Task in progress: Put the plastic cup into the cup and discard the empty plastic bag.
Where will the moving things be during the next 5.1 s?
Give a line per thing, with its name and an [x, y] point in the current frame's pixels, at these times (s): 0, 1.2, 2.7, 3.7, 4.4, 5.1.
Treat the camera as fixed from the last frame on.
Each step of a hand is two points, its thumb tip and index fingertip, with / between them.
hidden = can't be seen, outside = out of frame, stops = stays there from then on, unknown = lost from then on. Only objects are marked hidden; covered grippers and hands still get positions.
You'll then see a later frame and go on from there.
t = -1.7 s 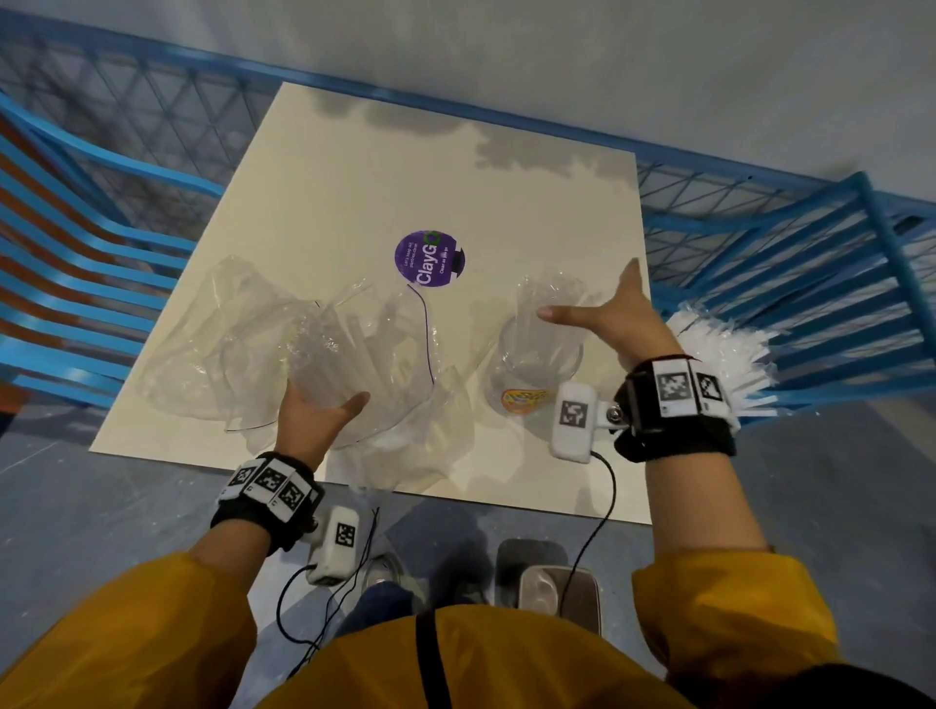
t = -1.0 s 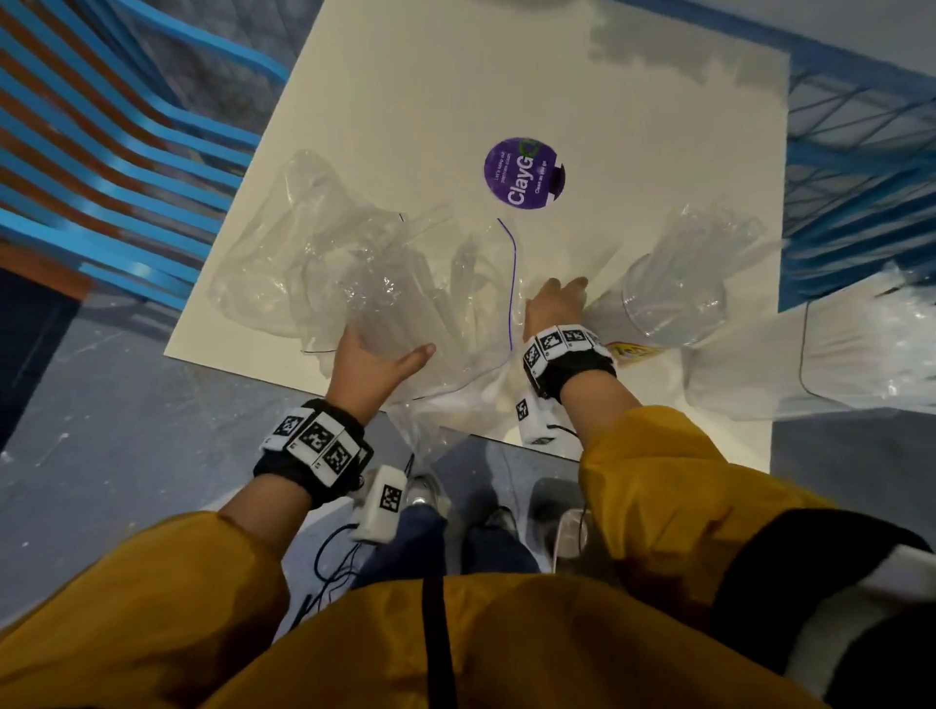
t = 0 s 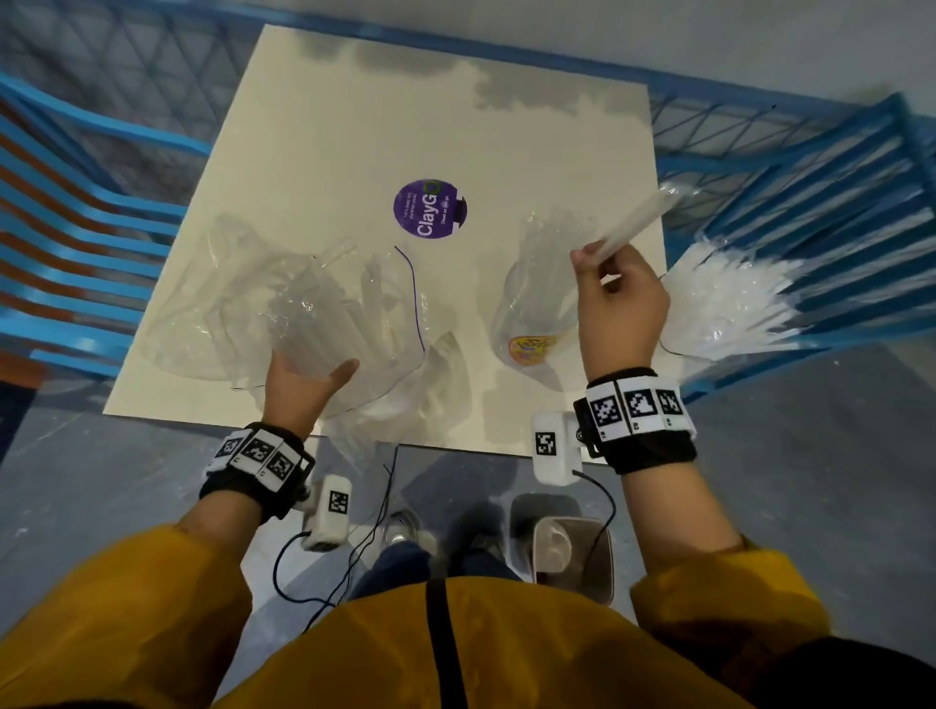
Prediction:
clear zip bag with purple seal: [392, 351] [396, 300] stops
thick bundle of clear wrapped straws: [312, 322] [341, 329] [657, 242] [615, 212] [556, 253] [559, 257]
left hand: [357, 361]/[307, 334] [373, 384]/[348, 347] [477, 320]/[449, 239] [555, 342]/[523, 270] [556, 332]/[528, 275] [523, 338]/[467, 248]
right hand: [585, 248]/[581, 256] [329, 383]/[340, 279] [621, 212]/[637, 195] [578, 202]/[590, 196] [515, 283]/[534, 226] [536, 259]/[600, 164]

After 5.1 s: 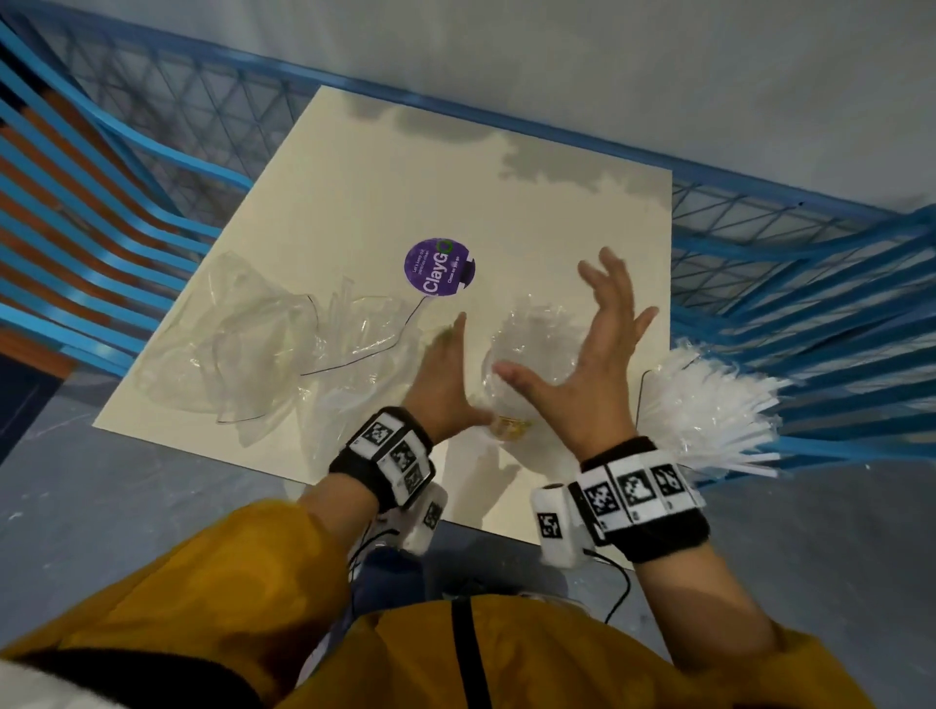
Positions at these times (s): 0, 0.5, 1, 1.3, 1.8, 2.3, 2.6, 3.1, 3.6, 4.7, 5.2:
crumpled clear zip bag: [231, 351] [231, 351] [231, 351] [231, 351] [231, 351] [231, 351] [231, 351] [231, 351] [231, 351] [289, 349] [285, 347]
clear zip bag with purple seal: [358, 373] [377, 360] [379, 351] [387, 366] [376, 381] [376, 381] [376, 381] [376, 381] [376, 381] [424, 273] [320, 386]
thick bundle of clear wrapped straws: [534, 339] [534, 339] [534, 339] [534, 339] [534, 339] [534, 339] [534, 339] [548, 343] [537, 350] [570, 365] [570, 365]
smaller bundle of clear wrapped straws: hidden [356, 328] [393, 308] [437, 260] [651, 344] [639, 305] [657, 376] [571, 363] [552, 365] hidden hidden
left hand: [499, 413]/[456, 317] [358, 407]/[323, 359] [375, 382]/[358, 349] [384, 415]/[321, 326] [520, 438]/[471, 321] [546, 421]/[517, 347] [549, 422]/[519, 345] [554, 408]/[529, 349] [557, 417]/[523, 341] [235, 412]/[254, 402] [289, 338]/[272, 348]
right hand: [490, 356]/[571, 268] [374, 285]/[406, 269] [359, 324]/[362, 332] [415, 256]/[390, 261] [594, 319]/[583, 331] [566, 299]/[561, 313] [576, 356]/[573, 361] [515, 369]/[541, 348] [523, 363]/[531, 355] [390, 309]/[388, 287] [311, 355]/[324, 344]

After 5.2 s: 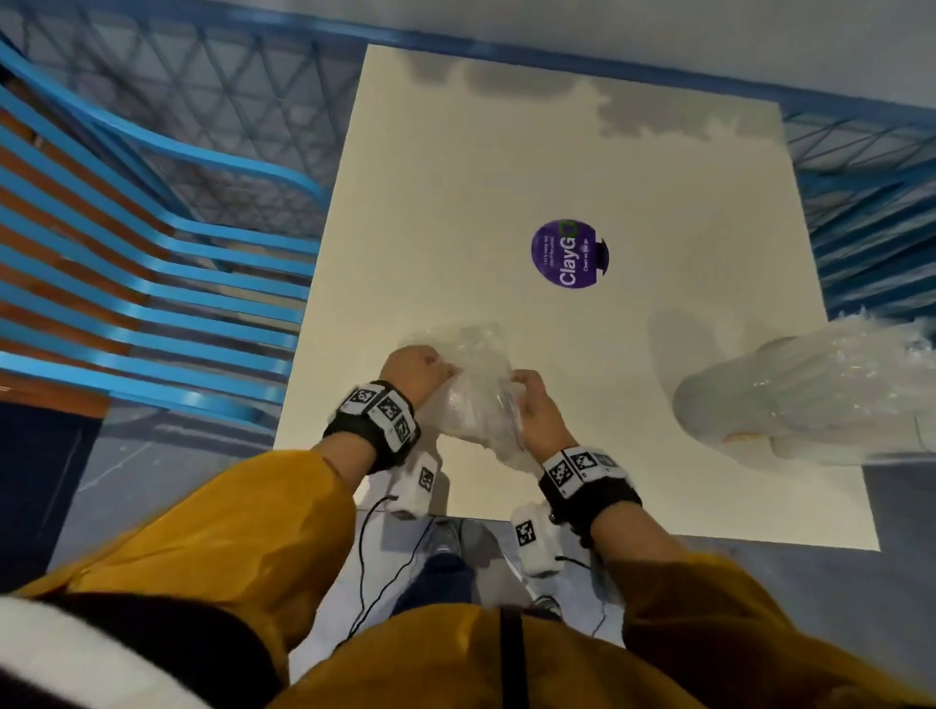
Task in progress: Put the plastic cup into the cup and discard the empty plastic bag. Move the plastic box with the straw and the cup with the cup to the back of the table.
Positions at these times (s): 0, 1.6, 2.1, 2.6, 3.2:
clear round cup with yellow label: [746, 401] [746, 401] [746, 401] [746, 401] [764, 392]
clear plastic box of white straws: [863, 436] [863, 436] [863, 436] [863, 436] [898, 391]

